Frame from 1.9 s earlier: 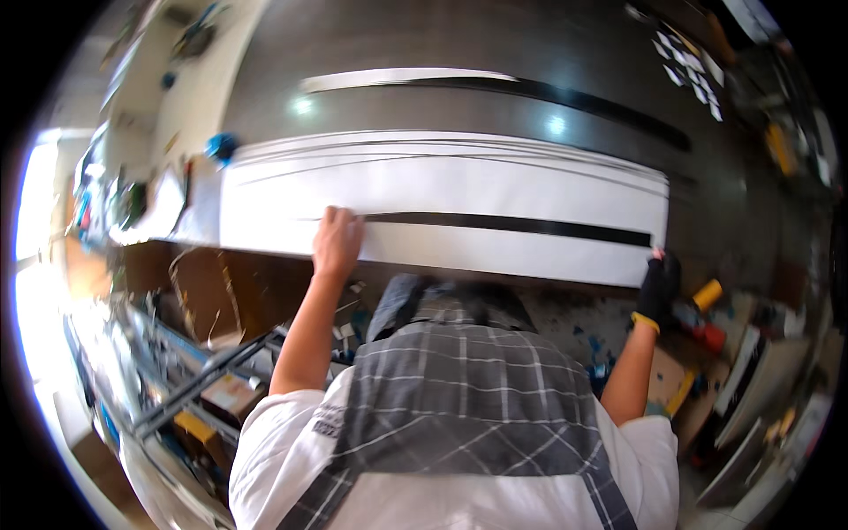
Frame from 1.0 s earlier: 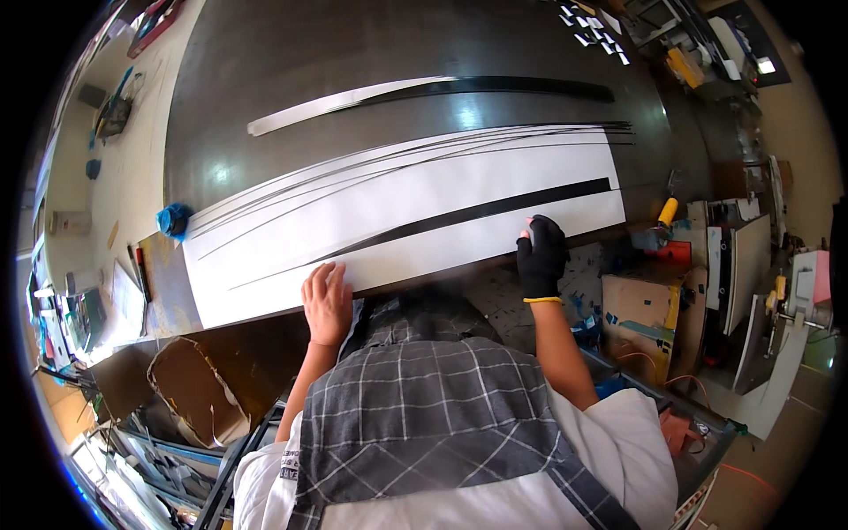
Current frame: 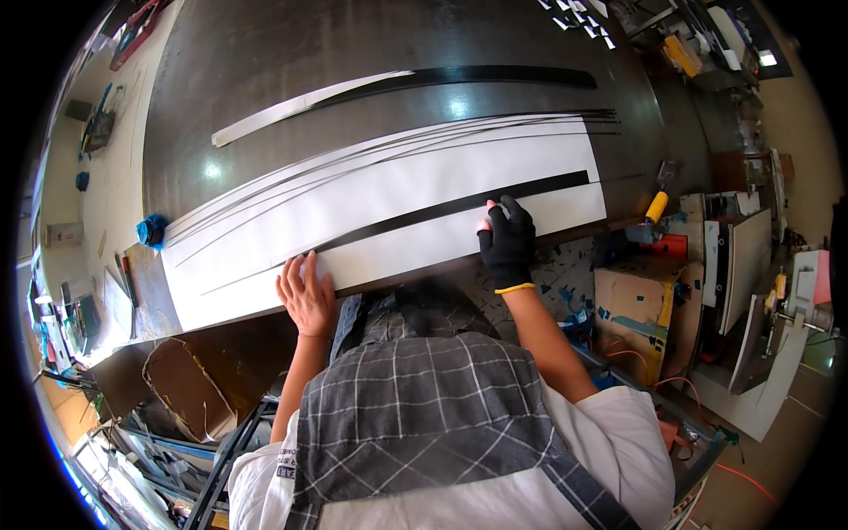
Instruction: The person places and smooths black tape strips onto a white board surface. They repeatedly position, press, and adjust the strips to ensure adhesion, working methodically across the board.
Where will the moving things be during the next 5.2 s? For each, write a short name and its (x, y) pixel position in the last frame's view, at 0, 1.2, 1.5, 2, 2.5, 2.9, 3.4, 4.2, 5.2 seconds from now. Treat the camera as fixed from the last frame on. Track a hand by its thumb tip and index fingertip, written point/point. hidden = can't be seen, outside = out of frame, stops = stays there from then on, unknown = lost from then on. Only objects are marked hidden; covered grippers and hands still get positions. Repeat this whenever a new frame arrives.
left hand: (325, 277)/(312, 253) (316, 282)/(302, 257) (314, 284)/(298, 259) (313, 287)/(299, 262) (302, 288)/(266, 268) (244, 360)/(219, 355) (302, 302)/(284, 278) (318, 281)/(301, 254) (261, 320)/(237, 305)
right hand: (485, 224)/(492, 204) (491, 224)/(492, 206) (563, 199)/(562, 188) (588, 193)/(590, 182) (339, 270)/(334, 259) (213, 307)/(215, 301) (355, 253)/(344, 240) (367, 261)/(361, 241) (260, 285)/(249, 277)

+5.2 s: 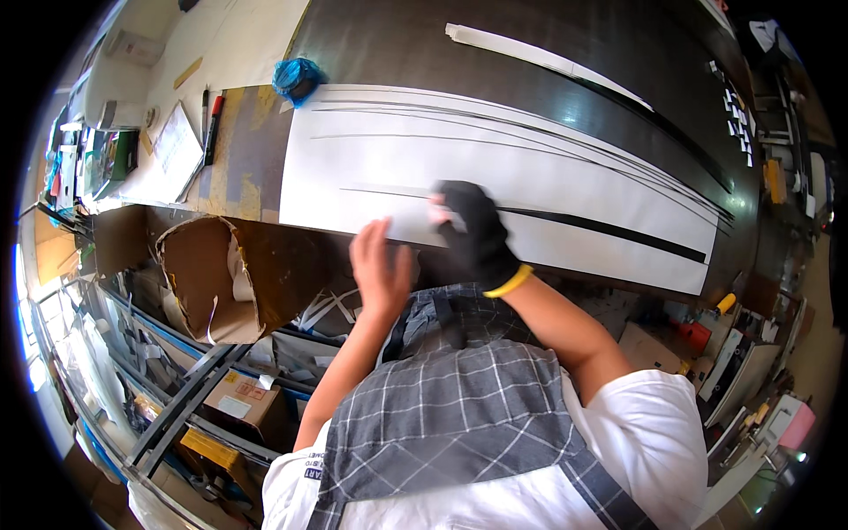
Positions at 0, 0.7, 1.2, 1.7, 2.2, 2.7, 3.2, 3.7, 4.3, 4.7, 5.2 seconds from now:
black tape strip with thin rod attached: (530, 213) (530, 213) (538, 213) (585, 212) (607, 160) (632, 96) (641, 103) (638, 105) (568, 51) (592, 58) (592, 58)
left hand: (400, 249)/(383, 220) (440, 224)/(444, 197) (516, 213)/(520, 195) (709, 255)/(713, 256) (744, 271)/(744, 265) (757, 209)/(757, 203) (756, 211)/(756, 208) (732, 235)/(728, 231) (612, 262)/(611, 247) (611, 267)/(610, 249) (606, 267)/(604, 249)
right hand: (442, 214)/(440, 200) (626, 245)/(631, 243) (709, 267)/(710, 264) (740, 271)/(743, 270) (747, 254)/(751, 252) (759, 251)/(762, 249) (758, 256)/(762, 256) (748, 237)/(752, 239) (714, 145)/(714, 145) (714, 157)/(718, 155) (703, 220)/(704, 221)

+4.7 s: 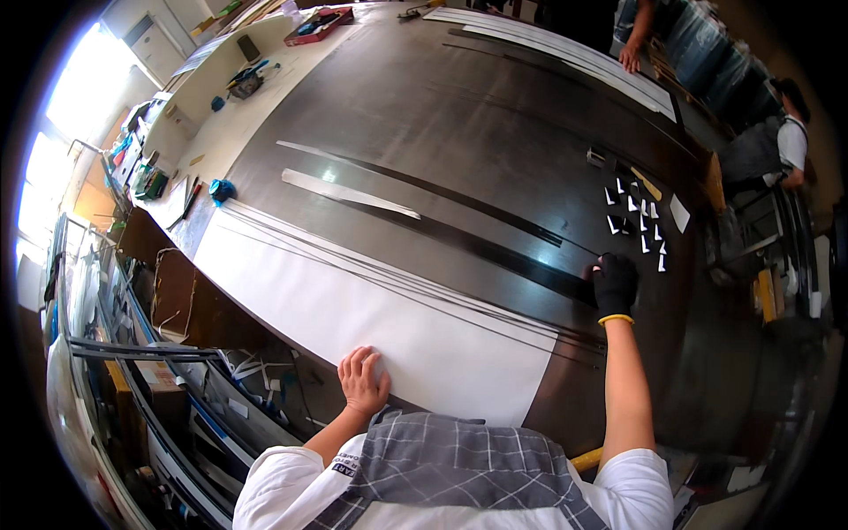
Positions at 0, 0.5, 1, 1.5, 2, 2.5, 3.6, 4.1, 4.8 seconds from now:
thin black rod: (404, 299) (404, 299) (400, 277) (404, 326) (413, 347) stops
left hand: (384, 374)/(377, 354) (380, 373)/(374, 353) (387, 371)/(380, 352) (386, 347)/(377, 330) (384, 330)/(381, 314) (474, 265)/(479, 241) unknown
right hand: (596, 269)/(602, 265) (560, 349)/(563, 350) (579, 348)/(585, 349) (564, 382)/(570, 383) (574, 370)/(586, 366) (606, 299)/(598, 301) (614, 297)/(601, 297) (615, 295)/(600, 297) (608, 292)/(601, 299)

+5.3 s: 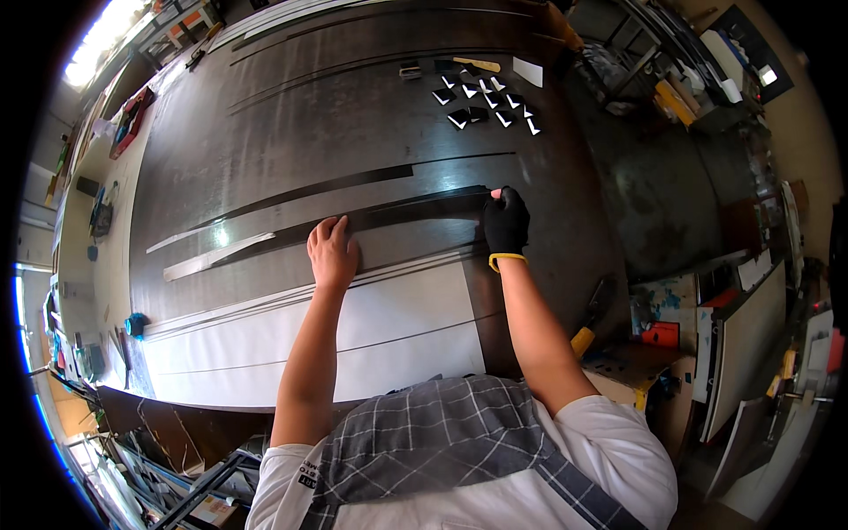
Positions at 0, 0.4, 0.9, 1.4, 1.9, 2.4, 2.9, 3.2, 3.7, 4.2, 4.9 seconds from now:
black tape strip with white underside: (329, 223) (328, 225) (303, 253) (279, 370) (288, 386) (298, 383) (301, 381) (301, 381) (311, 383) (321, 380) (322, 377)
left hand: (349, 243)/(343, 217) (349, 244)/(343, 218) (266, 273)/(270, 255) (229, 371)/(235, 364) (280, 379)/(276, 381) (281, 376)/(277, 378) (270, 380)/(265, 375) (271, 375)/(268, 376) (216, 392)/(217, 396) (275, 394)/(254, 389) (229, 393)/(225, 392)
right hand: (493, 200)/(494, 196) (483, 198)/(491, 188) (516, 228)/(515, 216) (500, 320)/(499, 321) (408, 359)/(416, 350) (394, 364)/(401, 355) (391, 365)/(399, 356) (390, 366)/(397, 358) (420, 359)/(426, 352) (430, 353)/(435, 347) (427, 352)/(434, 345)

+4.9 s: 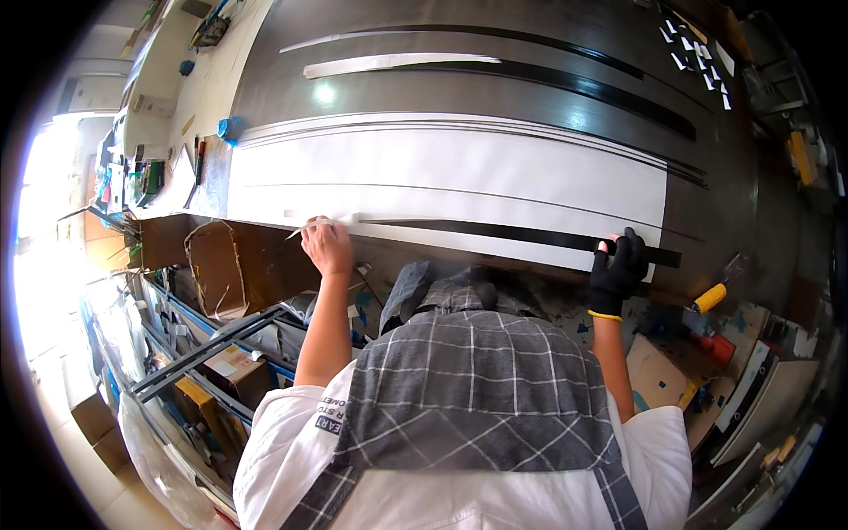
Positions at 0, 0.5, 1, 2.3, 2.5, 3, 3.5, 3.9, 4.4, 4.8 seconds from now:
black tape strip with white underside: (484, 229) (442, 228) (485, 228) (484, 253) (482, 247) (454, 241) (462, 232) (464, 236) (447, 237) (448, 236)
white backing paper strip: (325, 220) (321, 217) (155, 275) hidden hidden hidden hidden hidden hidden hidden
left hand: (338, 223)/(331, 221) (303, 221)/(299, 222) (142, 299)/(143, 307) (383, 271)/(386, 268) (406, 263)/(412, 258) (309, 220)/(306, 196) (299, 209)/(298, 196) (294, 204)/(294, 192) (289, 223)/(281, 205) (298, 220)/(285, 201)
right hand: (603, 243)/(614, 239) (544, 239)/(564, 231) (568, 237)/(583, 240) (605, 293)/(608, 282) (634, 291)/(638, 286) (656, 293)/(657, 294) (613, 278)/(619, 281) (604, 282)/(611, 285) (623, 280)/(628, 280) (656, 271)/(658, 270)

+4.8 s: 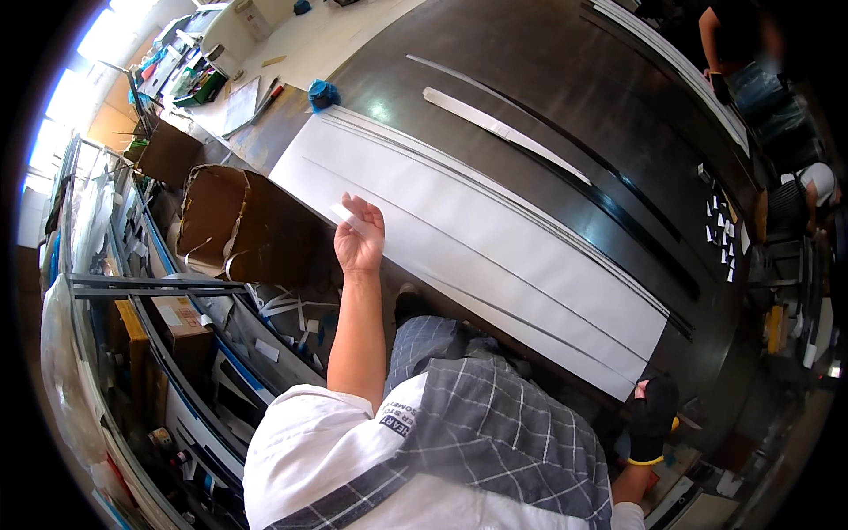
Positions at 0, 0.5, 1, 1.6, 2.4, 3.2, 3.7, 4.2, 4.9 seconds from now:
black tape strip with white underside: (497, 309) (487, 292) (468, 291) (447, 259) (394, 247) (389, 241) (399, 221) (398, 222) (405, 226)
thin black rod: (490, 260) (490, 260) (490, 260) (490, 260) (488, 254) (460, 234) (434, 219) (390, 187) (390, 187)
left hand: (347, 221)/(343, 196) (338, 216)/(337, 202) (344, 200)/(344, 202) (345, 198)/(351, 201) (313, 203)/(315, 197) (312, 197)/(313, 188) (320, 185)/(319, 168) stops
right hand: (640, 392)/(643, 391) (622, 384)/(624, 383) (577, 345)/(587, 329) (363, 205)/(363, 209) (336, 178)/(343, 179) (336, 176)/(344, 176) (335, 176)/(344, 178) (327, 180)/(338, 176) (487, 279)/(499, 291)

